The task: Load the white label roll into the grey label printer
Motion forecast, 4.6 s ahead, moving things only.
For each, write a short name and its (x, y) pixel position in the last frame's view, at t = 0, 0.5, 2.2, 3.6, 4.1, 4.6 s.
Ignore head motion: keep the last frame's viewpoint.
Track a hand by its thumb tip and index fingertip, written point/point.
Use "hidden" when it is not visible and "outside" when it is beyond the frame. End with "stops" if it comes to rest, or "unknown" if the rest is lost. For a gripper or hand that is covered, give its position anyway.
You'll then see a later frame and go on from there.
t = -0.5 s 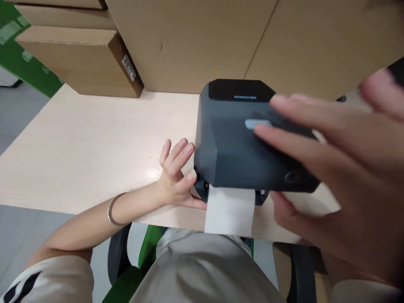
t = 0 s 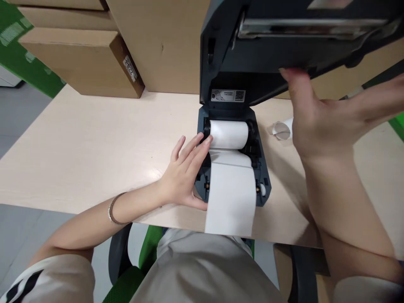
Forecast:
grey label printer lid: (251, 83) (248, 43) stops
large white label roll: (229, 135) (229, 135) (290, 113) (270, 129) stops
small white label roll: (283, 130) (283, 130) (283, 130) (283, 130) (290, 115) hidden

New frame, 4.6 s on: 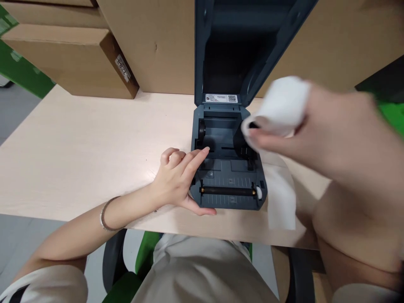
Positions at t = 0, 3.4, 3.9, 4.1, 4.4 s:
grey label printer lid: (241, 47) (241, 47) (244, 107) (246, 142) (234, 154)
small white label roll: (276, 111) (222, 146) stops
left hand: (211, 220)/(210, 146) (208, 210)/(212, 222) (201, 199)/(210, 182) (195, 207)/(206, 207) (206, 211)/(209, 183)
right hand: (256, 131)/(275, 113) (318, 49)/(278, 38) unknown

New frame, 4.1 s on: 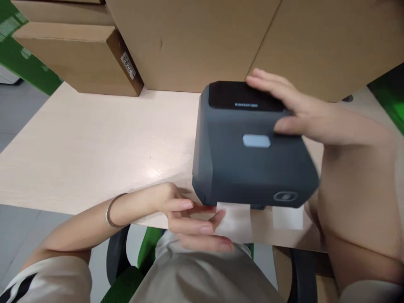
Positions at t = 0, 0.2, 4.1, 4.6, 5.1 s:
grey label printer lid: (254, 139) (241, 152) (249, 45) stops
large white label roll: (273, 129) (273, 129) (273, 129) (267, 127) (281, 110)
left hand: (198, 205)/(209, 205) (209, 209)/(213, 181) (216, 217)/(212, 154) stops
right hand: (264, 125)/(244, 81) (252, 162)/(239, 89) unknown

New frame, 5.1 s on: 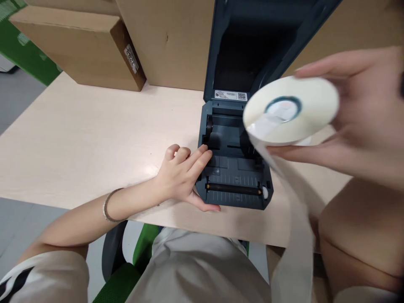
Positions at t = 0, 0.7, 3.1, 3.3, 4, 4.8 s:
grey label printer lid: (256, 45) (256, 45) (295, 89) (250, 147) (243, 150) (251, 145)
large white label roll: (290, 109) (228, 133) (232, 133) stops
right hand: (272, 147)/(290, 72) (223, 144)/(212, 114) (346, 41)/(272, 61) (260, 149)/(242, 95) (252, 168)/(241, 104) (256, 198)/(234, 154)

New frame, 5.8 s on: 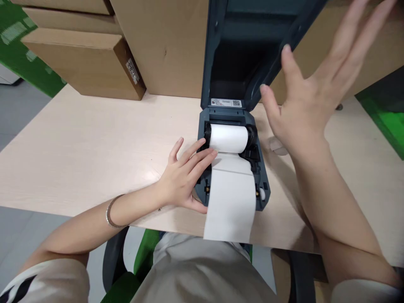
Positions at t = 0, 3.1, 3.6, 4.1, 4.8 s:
small white label roll: (279, 146) (279, 146) (299, 140) (309, 138) (233, 151)
left hand: (217, 215)/(219, 150) (217, 217)/(220, 154) (219, 219)/(218, 150) (216, 219)/(215, 155) (216, 218)/(214, 158)

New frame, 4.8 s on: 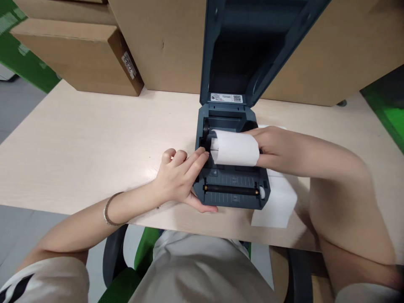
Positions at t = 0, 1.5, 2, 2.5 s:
grey label printer lid: (251, 47) (251, 47) (253, 48) (248, 145)
small white label roll: (232, 148) (225, 145) stops
left hand: (214, 217)/(213, 155) (214, 201)/(219, 200) (215, 205)/(220, 208) (210, 204)/(213, 183)

